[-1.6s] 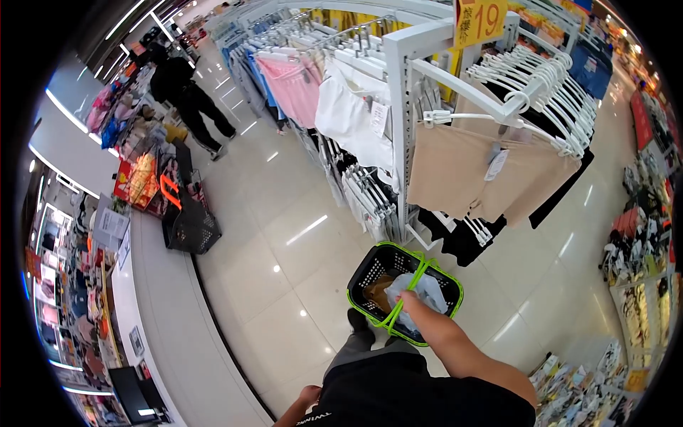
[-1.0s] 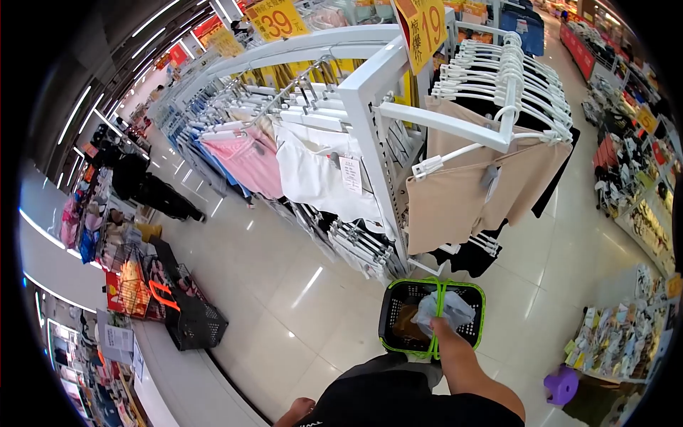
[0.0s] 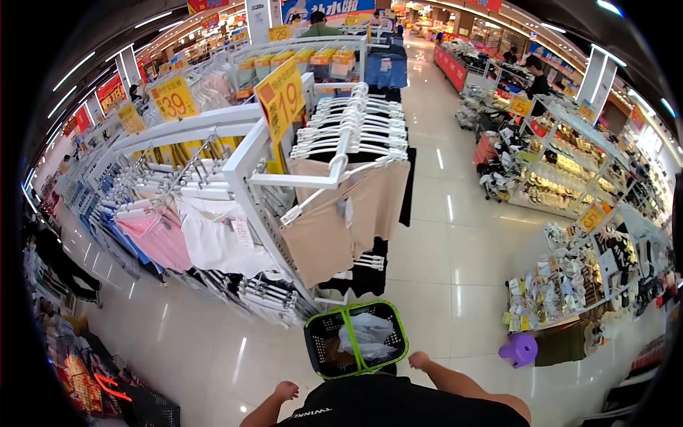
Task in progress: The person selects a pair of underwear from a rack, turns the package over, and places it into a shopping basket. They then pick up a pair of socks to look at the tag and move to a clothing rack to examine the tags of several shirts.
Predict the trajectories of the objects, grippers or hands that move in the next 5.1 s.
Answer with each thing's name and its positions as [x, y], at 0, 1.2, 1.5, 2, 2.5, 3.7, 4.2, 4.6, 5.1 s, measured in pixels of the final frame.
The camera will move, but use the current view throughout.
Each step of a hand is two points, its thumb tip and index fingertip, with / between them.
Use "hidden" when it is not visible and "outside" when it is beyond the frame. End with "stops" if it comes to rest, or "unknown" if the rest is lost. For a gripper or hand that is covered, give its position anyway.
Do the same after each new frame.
black shopping basket with green rim and handles: [355, 339] [355, 339] [355, 339] [355, 339] [348, 337] [360, 400] outside outside outside
left hand: [297, 387]/[298, 389] [342, 372]/[343, 374] [335, 378]/[337, 382] [323, 391]/[324, 393] outside [378, 384]/[381, 391] [369, 420]/[376, 425] outside outside
right hand: [408, 360]/[408, 364] [397, 358]/[393, 359] [402, 372]/[403, 373] [399, 352]/[400, 355] [346, 335]/[365, 325] [349, 365]/[354, 369] [331, 410]/[342, 411] outside [287, 426]/outside

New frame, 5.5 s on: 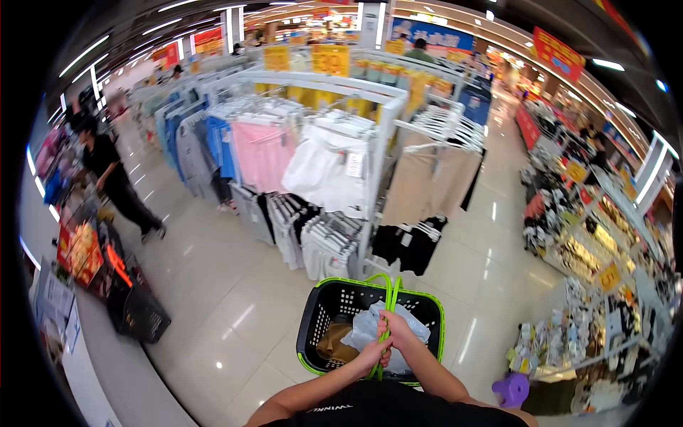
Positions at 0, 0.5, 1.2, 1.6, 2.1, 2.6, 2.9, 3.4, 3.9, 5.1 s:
black shopping basket with green rim and handles: [371, 330] [481, 314] [513, 276] [512, 231] [512, 208] [522, 190] [518, 184] [498, 167] [483, 154] [452, 129]
left hand: [391, 338]/[389, 348] [480, 328]/[475, 336] [510, 291]/[508, 297] [513, 250]/[512, 256] [516, 223]/[516, 229] [520, 199]/[522, 205] [517, 194]/[519, 199] [499, 173]/[501, 178] [483, 162]/[486, 164] [450, 137]/[453, 139]
right hand: [380, 310]/[383, 317] [475, 303]/[475, 309] [505, 272]/[506, 278] [508, 233]/[509, 238] [507, 212]/[509, 215] [509, 191]/[512, 194] [506, 186]/[509, 189] [488, 168]/[491, 170] [478, 160]/[481, 164] [447, 137]/[450, 140]

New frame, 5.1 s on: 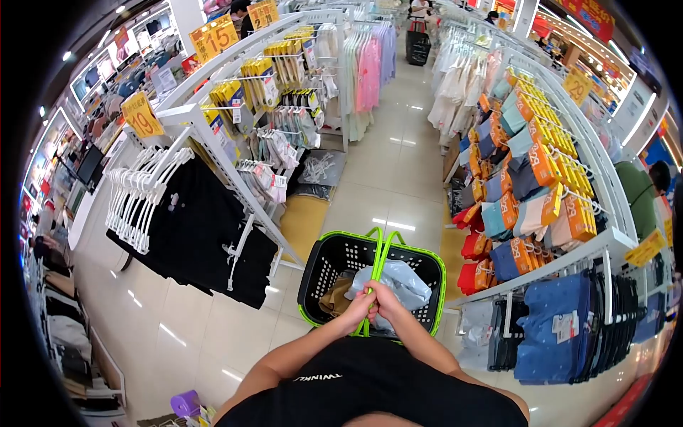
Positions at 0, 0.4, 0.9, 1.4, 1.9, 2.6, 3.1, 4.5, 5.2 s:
black shopping basket with green rim and handles: [371, 285] [377, 251] [375, 195] [364, 170] [369, 145] [346, 158] [336, 162] [339, 136] [340, 138]
yellow and blue package of white socks: [236, 104] [236, 104] [236, 104] [236, 104] [236, 104] [236, 104] [236, 104] [271, 80] [300, 65]
left hand: [376, 291]/[375, 300] [386, 261]/[386, 271] [386, 202]/[385, 211] [375, 178]/[379, 183] [377, 147]/[382, 150] [350, 153]/[355, 155] [339, 160]/[346, 161] [339, 135]/[346, 137] [340, 138]/[347, 140]
right hand: [367, 282]/[366, 292] [378, 252]/[377, 261] [379, 196]/[378, 204] [367, 171]/[367, 178] [370, 146]/[374, 152] [341, 156]/[348, 164] [331, 162]/[337, 167] [281, 96]/[278, 100] [311, 80]/[305, 85]

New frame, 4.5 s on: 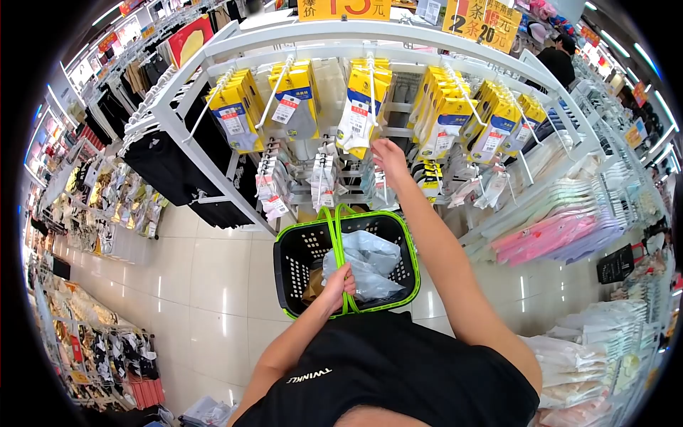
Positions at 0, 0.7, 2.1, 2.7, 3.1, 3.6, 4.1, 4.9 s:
black shopping basket with green rim and handles: [347, 264] [347, 266] [344, 278] [342, 277] stops
yellow and blue package of white socks: [361, 115] [366, 148] [377, 198] [402, 218] [396, 219] [395, 215] [371, 200] [380, 175]
left hand: [349, 263]/[348, 275] [348, 266]/[348, 277] [343, 274]/[343, 286] [342, 273]/[342, 284] stops
right hand: [374, 143]/[372, 143] [381, 183]/[375, 177] [395, 239]/[388, 227] [392, 249]/[388, 268] [387, 253]/[384, 274] [389, 247]/[384, 269] [398, 240]/[390, 231] [403, 206]/[397, 200]

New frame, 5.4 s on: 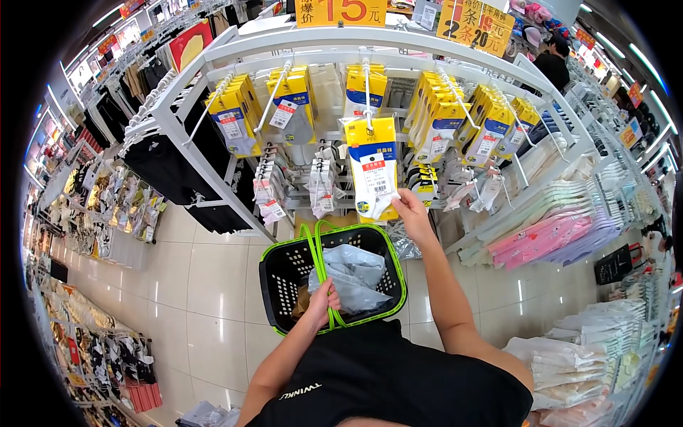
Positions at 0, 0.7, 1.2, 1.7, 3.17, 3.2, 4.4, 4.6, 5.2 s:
black shopping basket with green rim and handles: [335, 277] [333, 277] [335, 289] [395, 315] [529, 306] [531, 304] [555, 275] [552, 276] [545, 275]
yellow and blue package of white socks: [374, 170] [363, 118] [439, 130] [439, 130] [439, 130] [439, 130] hidden hidden hidden
right hand: [395, 201]/[390, 197] [372, 151]/[372, 150] [336, 284]/[339, 283] [393, 305]/[386, 310] [533, 303]/[528, 304] [536, 301]/[530, 302] [570, 268]/[566, 268] [572, 256]/[568, 255] [572, 257]/[570, 256]

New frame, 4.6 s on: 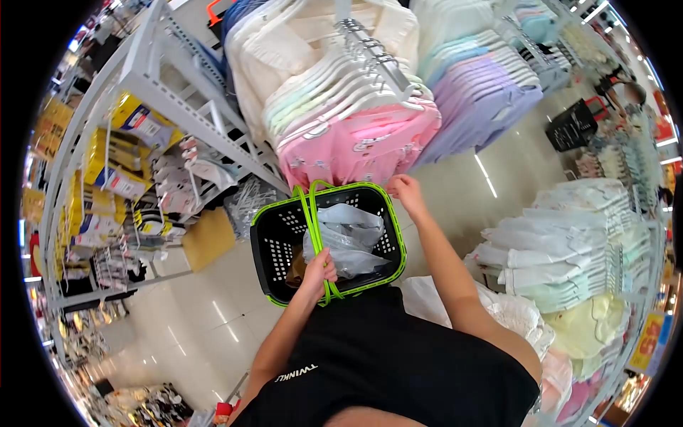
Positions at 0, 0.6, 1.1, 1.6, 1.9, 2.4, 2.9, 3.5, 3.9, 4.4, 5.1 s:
black shopping basket with green rim and handles: [329, 243] [298, 253] [334, 224] [381, 195] [379, 195] [377, 208] [405, 206] [385, 213] [391, 235] [418, 256] [477, 228]
left hand: [327, 249]/[328, 262] [291, 252]/[296, 263] [315, 230]/[320, 241] [360, 209]/[367, 221] [352, 208]/[360, 220] [358, 214]/[363, 227] [394, 212]/[403, 224] [382, 220]/[383, 227] [391, 245]/[388, 251] [415, 266]/[405, 270] [475, 230]/[468, 235]
right hand: [395, 180]/[388, 181] [392, 184]/[389, 181] [458, 134]/[454, 132] [487, 116]/[484, 115] [492, 125]/[488, 124] [460, 165]/[456, 165] [387, 209]/[382, 215] [379, 209]/[377, 212] [391, 235]/[387, 236] [420, 259]/[415, 258] [481, 221]/[477, 220]

